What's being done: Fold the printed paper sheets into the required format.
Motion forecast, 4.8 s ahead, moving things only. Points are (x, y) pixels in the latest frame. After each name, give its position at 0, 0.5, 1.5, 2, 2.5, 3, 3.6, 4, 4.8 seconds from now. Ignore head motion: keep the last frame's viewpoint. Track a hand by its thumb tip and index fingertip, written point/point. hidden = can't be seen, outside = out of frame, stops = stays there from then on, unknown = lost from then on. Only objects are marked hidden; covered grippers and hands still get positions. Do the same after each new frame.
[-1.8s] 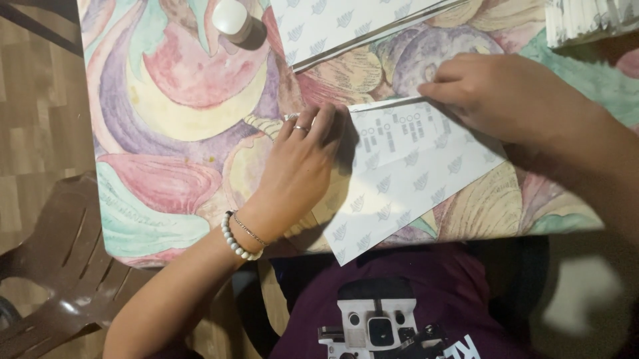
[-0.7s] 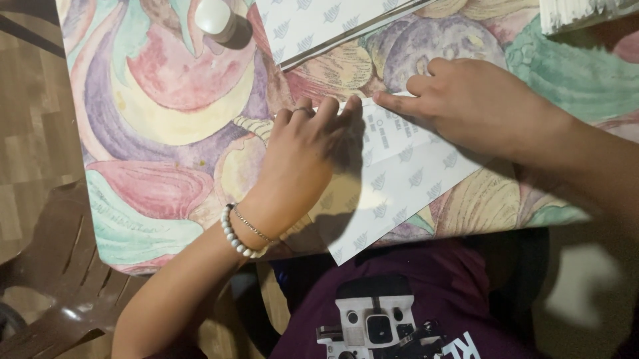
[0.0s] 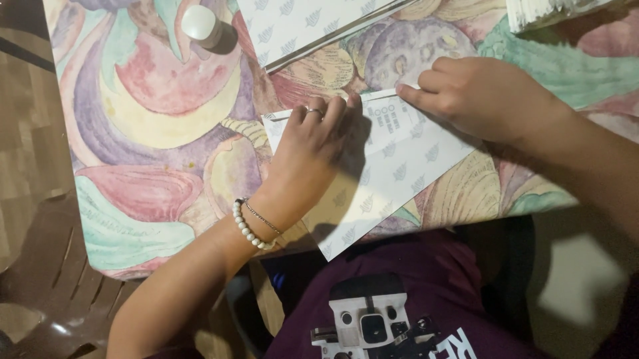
white leaf-printed paper sheet: (369, 160) (369, 160) (377, 156) (371, 161) (369, 157) (384, 150) (390, 152) (455, 103) (411, 76)
left hand: (335, 141)/(356, 97) (336, 148)/(365, 97) (343, 139)/(379, 97) (315, 146)/(315, 121) (343, 148)/(325, 101) (371, 114)/(363, 58) (400, 79)/(422, 71) (437, 62)/(428, 70) (310, 148)/(288, 116)
right hand: (448, 92)/(404, 87) (434, 97)/(389, 91) (491, 94)/(467, 81) (438, 110)/(385, 80) (451, 97)/(399, 84) (522, 60)/(497, 26) (553, 81)/(569, 39) (603, 98)/outside (465, 105)/(488, 6)

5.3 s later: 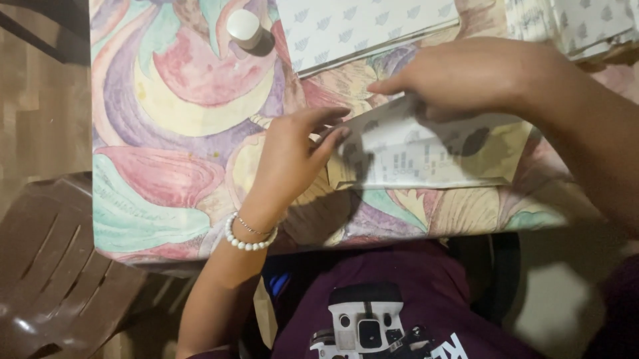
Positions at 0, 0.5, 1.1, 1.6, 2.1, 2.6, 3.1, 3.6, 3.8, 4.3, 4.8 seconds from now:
white leaf-printed paper sheet: (424, 145) (396, 144) (421, 145) (430, 154) (422, 151) (417, 154) (419, 157) (426, 152) (425, 151) stops
left hand: (346, 131)/(348, 112) (314, 127)/(326, 127) (332, 166)/(337, 158) (338, 187)/(340, 187) (336, 185)/(337, 187) (330, 190)/(336, 190) (325, 191)/(337, 193) (328, 199)/(342, 190) (337, 197)/(344, 186) (340, 195)/(344, 191) (337, 194)/(353, 178)
right hand: (440, 102)/(371, 91) (400, 113)/(386, 88) (386, 231)/(387, 198) (397, 226)/(395, 202) (411, 187)/(404, 178) (436, 181)/(427, 176) (452, 182)/(444, 178) (392, 192)/(378, 184) (392, 189)/(378, 183) (392, 187)/(382, 184) (435, 188)/(421, 179)

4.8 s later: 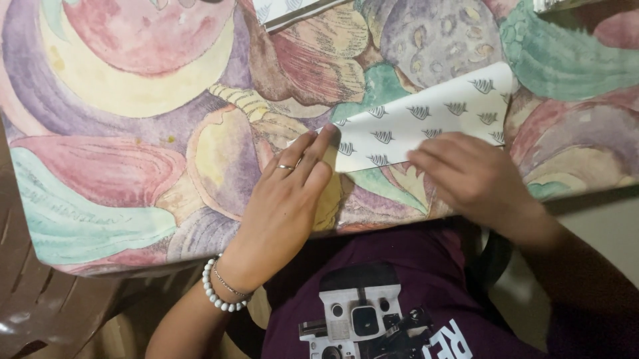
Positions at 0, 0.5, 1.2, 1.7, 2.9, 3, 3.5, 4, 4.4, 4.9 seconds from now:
white leaf-printed paper sheet: (409, 125) (407, 126) (415, 120) (399, 128) (401, 124) (398, 123) (393, 122) (395, 118) (397, 117) (398, 111)
left hand: (313, 181)/(331, 160) (310, 181)/(330, 167) (323, 182)/(331, 159) (308, 181)/(328, 167) (314, 181)/(331, 177) (318, 182)/(333, 176) (306, 186)/(343, 168) (329, 190)/(363, 155) (323, 179)/(344, 169) (313, 186)/(340, 170)
right hand: (426, 164)/(411, 154) (446, 166)/(437, 150) (358, 181)/(341, 131) (452, 91)/(447, 97) (454, 163)/(439, 142) (417, 170)/(404, 129) (449, 77)/(452, 88) (440, 150)/(424, 143) (455, 152)/(438, 143) (357, 158)/(346, 110)

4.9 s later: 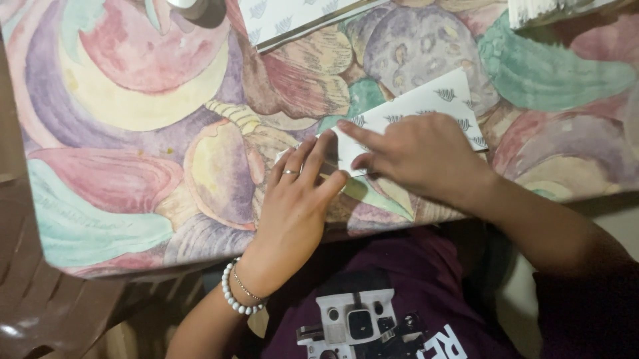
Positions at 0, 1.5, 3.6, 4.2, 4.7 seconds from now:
white leaf-printed paper sheet: (394, 122) (391, 141) outside stops
white leaf-printed paper sheet: (285, 15) (285, 15) (285, 15) outside outside
left hand: (314, 194)/(340, 178) (303, 186)/(316, 156) outside outside (326, 33)/(290, 16)
right hand: (356, 167)/(346, 122) (434, 108)/(434, 97) outside (345, 26)/(347, 22) outside

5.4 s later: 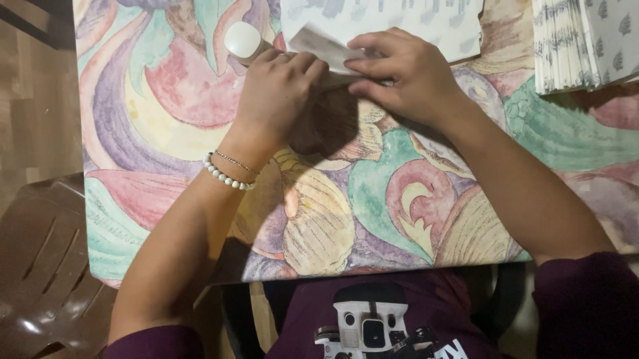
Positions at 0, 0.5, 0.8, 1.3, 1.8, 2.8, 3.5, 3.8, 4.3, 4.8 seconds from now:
white leaf-printed paper sheet: (384, 22) (362, 27) (362, 28) (354, 31) (370, 50) (411, 98) (420, 109) (423, 127) (425, 122) (419, 126)
left hand: (315, 77)/(316, 79) (328, 67)/(312, 59) (334, 65)/(320, 80) (339, 72)/(304, 38) (349, 87)/(341, 54) (310, 124)/(310, 98) (301, 123)/(306, 127) (302, 134)/(306, 124) (307, 130)/(314, 118) (306, 132)/(314, 120)
right hand: (350, 90)/(348, 67) (363, 45)/(362, 40) (359, 55)/(364, 44) (358, 62)/(355, 40) unknown

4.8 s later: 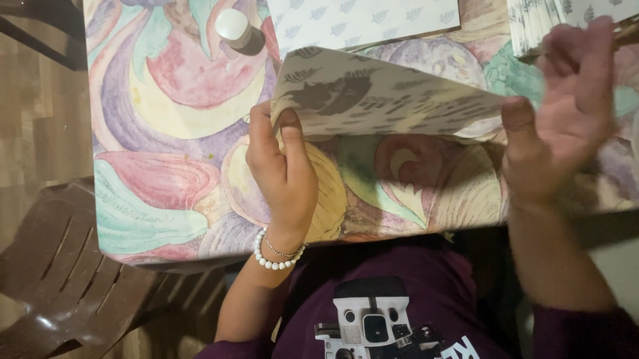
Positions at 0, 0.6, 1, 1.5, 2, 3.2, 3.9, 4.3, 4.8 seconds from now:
white leaf-printed paper sheet: (374, 98) (367, 99) (363, 102) (372, 180) (373, 179) (376, 189) (372, 190) (368, 192) (363, 184)
left hand: (284, 116)/(292, 107) (283, 119)/(294, 111) (283, 129)/(295, 131) (286, 125)/(291, 104) (298, 119)/(312, 118) (302, 141)/(313, 139) (279, 139)/(277, 151) (300, 161)/(336, 124) (310, 163)/(327, 125)
right hand: (504, 91)/(575, 35) (421, 64)/(435, 61) (434, 73)/(441, 77) (359, 117)/(361, 119) (361, 118)/(364, 119) (397, 134)/(354, 125) (393, 136)/(341, 126) (381, 142)/(350, 138) (415, 134)/(362, 121)

